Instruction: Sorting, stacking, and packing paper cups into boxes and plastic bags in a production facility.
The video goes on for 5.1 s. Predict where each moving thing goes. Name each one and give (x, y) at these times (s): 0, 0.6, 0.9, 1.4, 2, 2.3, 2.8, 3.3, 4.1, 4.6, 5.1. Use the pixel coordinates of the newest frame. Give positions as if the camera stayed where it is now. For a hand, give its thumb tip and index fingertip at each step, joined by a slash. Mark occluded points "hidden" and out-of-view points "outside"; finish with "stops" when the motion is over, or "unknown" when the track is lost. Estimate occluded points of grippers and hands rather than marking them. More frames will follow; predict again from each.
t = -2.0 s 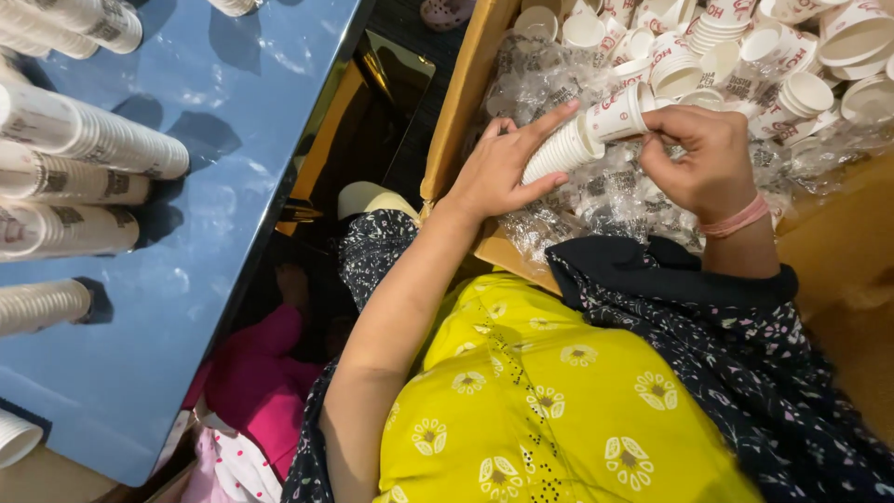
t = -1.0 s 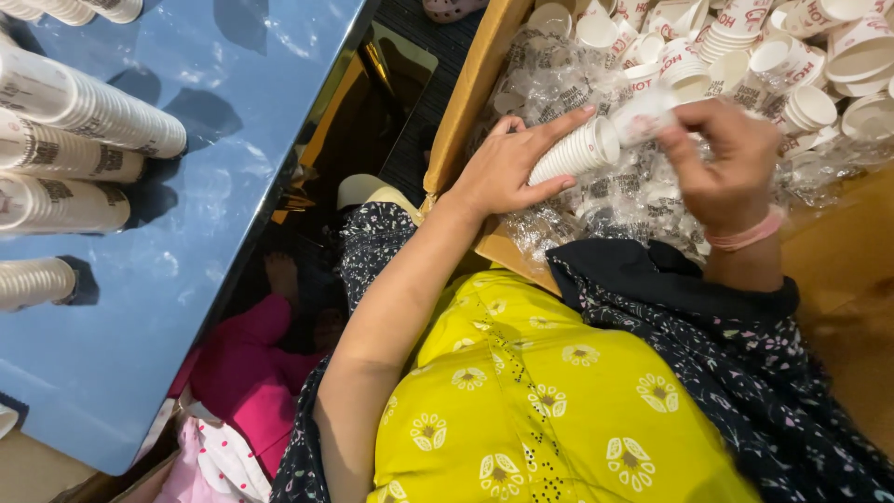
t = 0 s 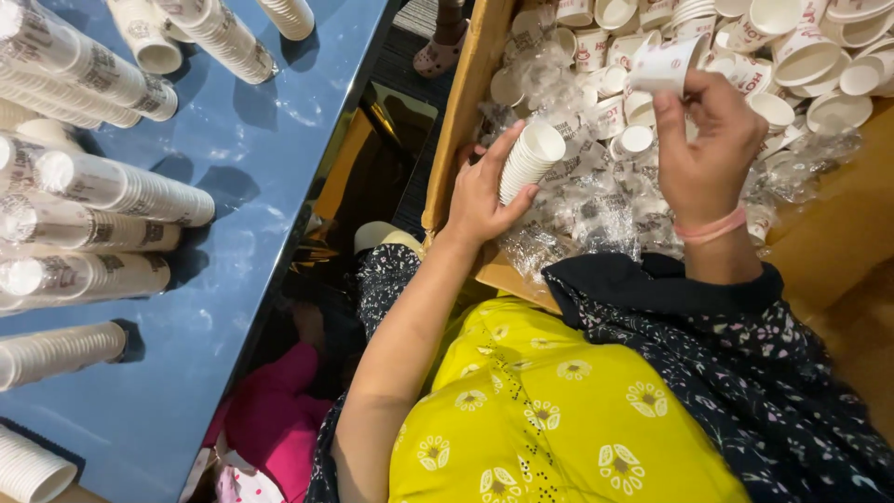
stack of white paper cups: (529, 161) (543, 189) (518, 202) (542, 166) (465, 145) (207, 103) (185, 173) (204, 173) (211, 158) (212, 168) (217, 151)
stack of white paper cups: (288, 17) (288, 17) (288, 17) (288, 17) (288, 17) (288, 17) (288, 17) outside (266, 109) (241, 132) (241, 132)
cardboard box of loose cups: (677, 154) (677, 154) (677, 154) (677, 154) (677, 154) (629, 107) (511, 127) (511, 127) (511, 127) (511, 127) (662, 117)
left hand: (537, 191)/(518, 126) (553, 207)/(553, 141) (529, 162)/(545, 115) (497, 153)/(541, 142) (528, 151)/(500, 104) (287, 102)/(242, 89) (252, 172)/(206, 173) (271, 181)/(220, 171) (284, 182)/(228, 167) (293, 194)/(196, 168) (296, 183)/(195, 161)
right hand: (658, 95)/(656, 82) (562, 191)/(561, 177) (555, 207)/(549, 149) (545, 197)/(543, 148) (527, 199)/(541, 125) (557, 182)/(537, 144) (399, 177)/(348, 120) (280, 47)/outside (289, 157)/(282, 107) (340, 204)/(320, 130) (770, 100)/(769, 90)

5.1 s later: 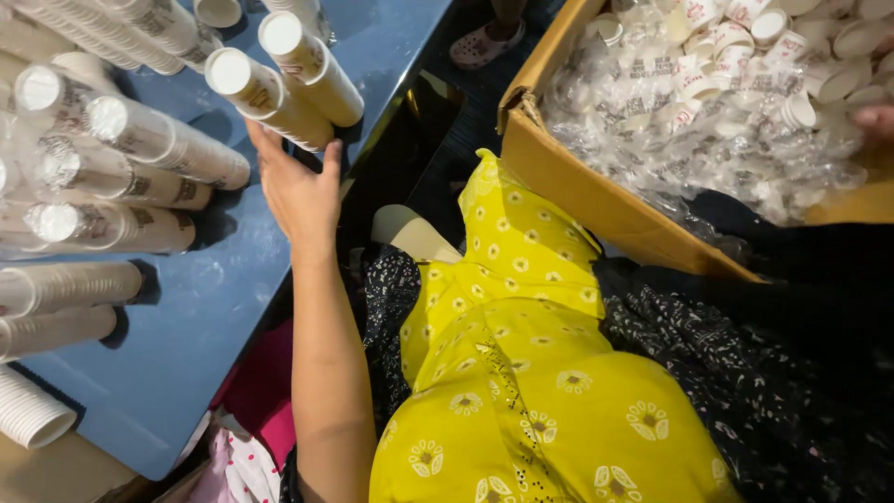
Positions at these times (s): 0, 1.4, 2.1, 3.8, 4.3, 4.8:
stack of white paper cups: (268, 101) (256, 112) (256, 112) (270, 120) (275, 114) (255, 126)
stack of white paper cups: (311, 68) (311, 68) (311, 68) (312, 88) (314, 103) (314, 103)
cardboard box of loose cups: (712, 126) (755, 119) (717, 100) (663, 126) stops
left hand: (338, 147)/(242, 109) (623, 207)/(609, 160) (621, 199)/(608, 153) (336, 151)/(248, 116) (340, 148)/(231, 116) (360, 197)/(309, 175)
right hand: (831, 119)/(829, 109) (769, 88)/(788, 53) (611, 138)/(604, 108) (334, 147)/(320, 61) outside outside

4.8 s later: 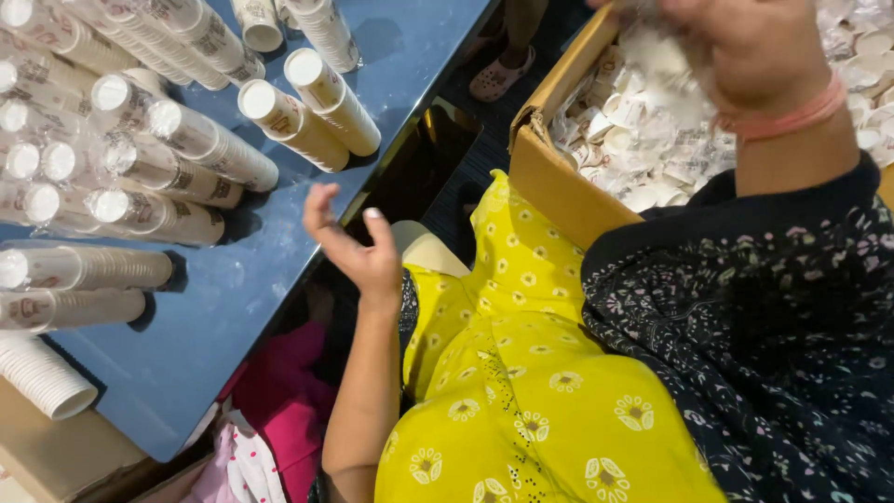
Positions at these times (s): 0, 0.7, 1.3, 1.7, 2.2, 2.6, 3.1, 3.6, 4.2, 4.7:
stack of white paper cups: (332, 102) (332, 102) (332, 102) (332, 102) (332, 102) (332, 102) (332, 102) (354, 118) (358, 127) (369, 211)
clear plastic sleeve: (664, 63) (455, 134) (529, 295) (431, 299) (428, 260) (351, 97) (333, 73) (355, 102) (361, 117) (367, 205)
left hand: (374, 209)/(327, 185) (436, 228)/(442, 224) (422, 256)/(437, 216) (401, 241)/(415, 203) (361, 226)/(377, 230) (306, 123)/(300, 112) (332, 124)/(336, 104) (362, 164)/(346, 146) (399, 177)/(343, 147) (437, 264)/(444, 257)
right hand: outside/(630, 2) (612, 74)/outside (463, 217)/(455, 242) (465, 219)/(460, 200) (422, 186)/(409, 161) (344, 67)/(341, 52) (335, 57)/(339, 50) (392, 120)/(385, 108) (398, 141)/(392, 127) (481, 259)/(447, 235)

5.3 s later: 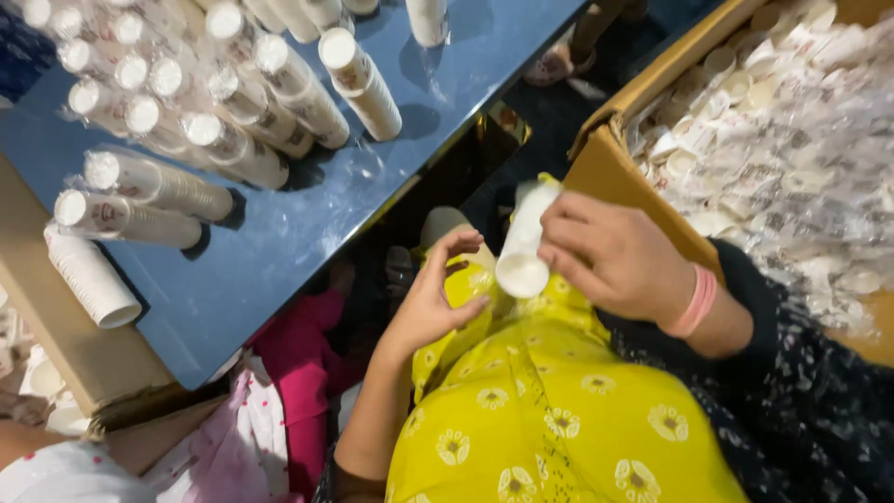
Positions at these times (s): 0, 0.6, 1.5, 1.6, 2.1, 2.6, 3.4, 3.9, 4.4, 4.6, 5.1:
stack of white paper cups: (360, 84) (360, 84) (360, 84) (360, 84) (331, 92) (347, 147) (340, 133) stops
stack of white paper cups: (527, 245) (474, 288) (408, 244) (373, 248) (276, 179) (251, 161) stops
clear plastic sleeve: (527, 245) (477, 287) (406, 241) (371, 245) (277, 178) (251, 161) stops
clear plastic sleeve: hidden hidden hidden hidden hidden hidden hidden (759, 147) (650, 120) (575, 110) (587, 309)
left hand: (487, 300)/(470, 233) (487, 280)/(494, 249) (453, 284)/(416, 231) (418, 263)/(388, 232) (332, 200)/(275, 202) (335, 200)/(268, 203) (402, 199)/(323, 187) (436, 213)/(400, 173) (569, 227)/(575, 210) (546, 205)/(545, 194) (498, 218)/(475, 169)
right hand: (538, 245)/(549, 239) (504, 265)/(517, 264) (459, 233)/(436, 242) (425, 249)/(406, 260) (361, 143)/(369, 66) (369, 196)/(368, 149) (746, 177)/(773, 131) (749, 160)/(766, 125) (624, 227)/(640, 173) (668, 204)/(726, 135) (553, 207)/(533, 203)

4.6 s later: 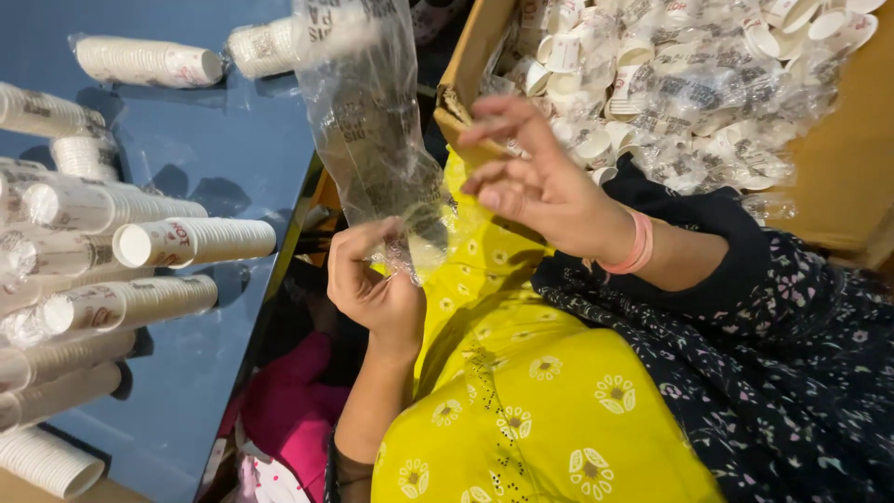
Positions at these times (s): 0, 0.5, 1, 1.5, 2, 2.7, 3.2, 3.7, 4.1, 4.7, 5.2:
stack of white paper cups: (194, 242) (194, 242) (194, 242) (194, 242) (209, 237) (228, 253) (344, 291) (373, 286) (364, 333) (400, 327) (221, 29)
clear plastic sleeve: (370, 133) (498, 310) (352, 260) (166, 212) (216, 219) (242, 240) (366, 277) (379, 283) (372, 328) (401, 326) (224, 29)
left hand: (402, 232)/(389, 227) (357, 275)/(302, 249) (225, 337)/(203, 325) (142, 282)/(138, 284) (221, 273)/(204, 268) (286, 273)/(277, 248) (320, 318)/(382, 314) (384, 319)/(323, 283) (335, 335)/(337, 284) (336, 283)/(355, 270) (293, 318)/(302, 293)
right hand: (497, 185)/(510, 92) (405, 235)/(388, 238) (257, 283)/(249, 295) (156, 221)/(158, 218) (250, 224)/(211, 207) (318, 267)/(251, 249) (338, 281)/(368, 261) (359, 282)/(384, 272) (330, 338)/(330, 331) (376, 296)/(369, 285) (331, 206)/(312, 152)

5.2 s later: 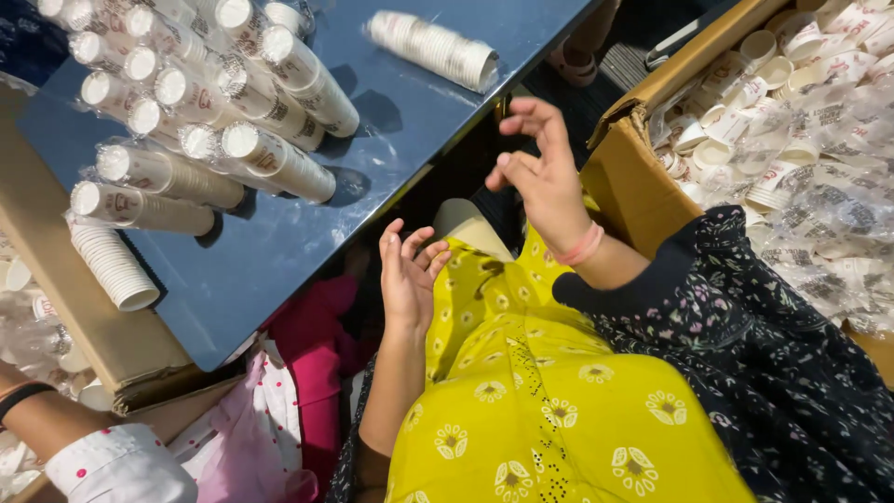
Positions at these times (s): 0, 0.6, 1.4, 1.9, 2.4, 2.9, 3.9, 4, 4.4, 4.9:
cardboard box of loose cups: (761, 161) (853, 198) (877, 211) (795, 168) (806, 203) stops
short stack of printed paper cups: hidden hidden hidden hidden hidden (642, 201) (662, 194) (668, 192) (671, 198) (654, 210)
left hand: (387, 237)/(401, 220) (479, 212)/(480, 199) (663, 187)/(687, 132) (639, 202)/(647, 156) (640, 187)/(610, 150) (658, 210)/(654, 197) (664, 217)/(666, 162) (658, 220)/(666, 168) (658, 222)/(668, 167) (670, 233)/(675, 177)
right hand: (508, 160)/(525, 104) (660, 285)/(659, 204) (577, 274)/(583, 242) (762, 193)/(797, 154) (849, 146)/(889, 113) (812, 146)/(833, 130) (685, 216)/(678, 189) (686, 212)/(688, 177) (684, 217)/(725, 162) (732, 213)/(783, 179)

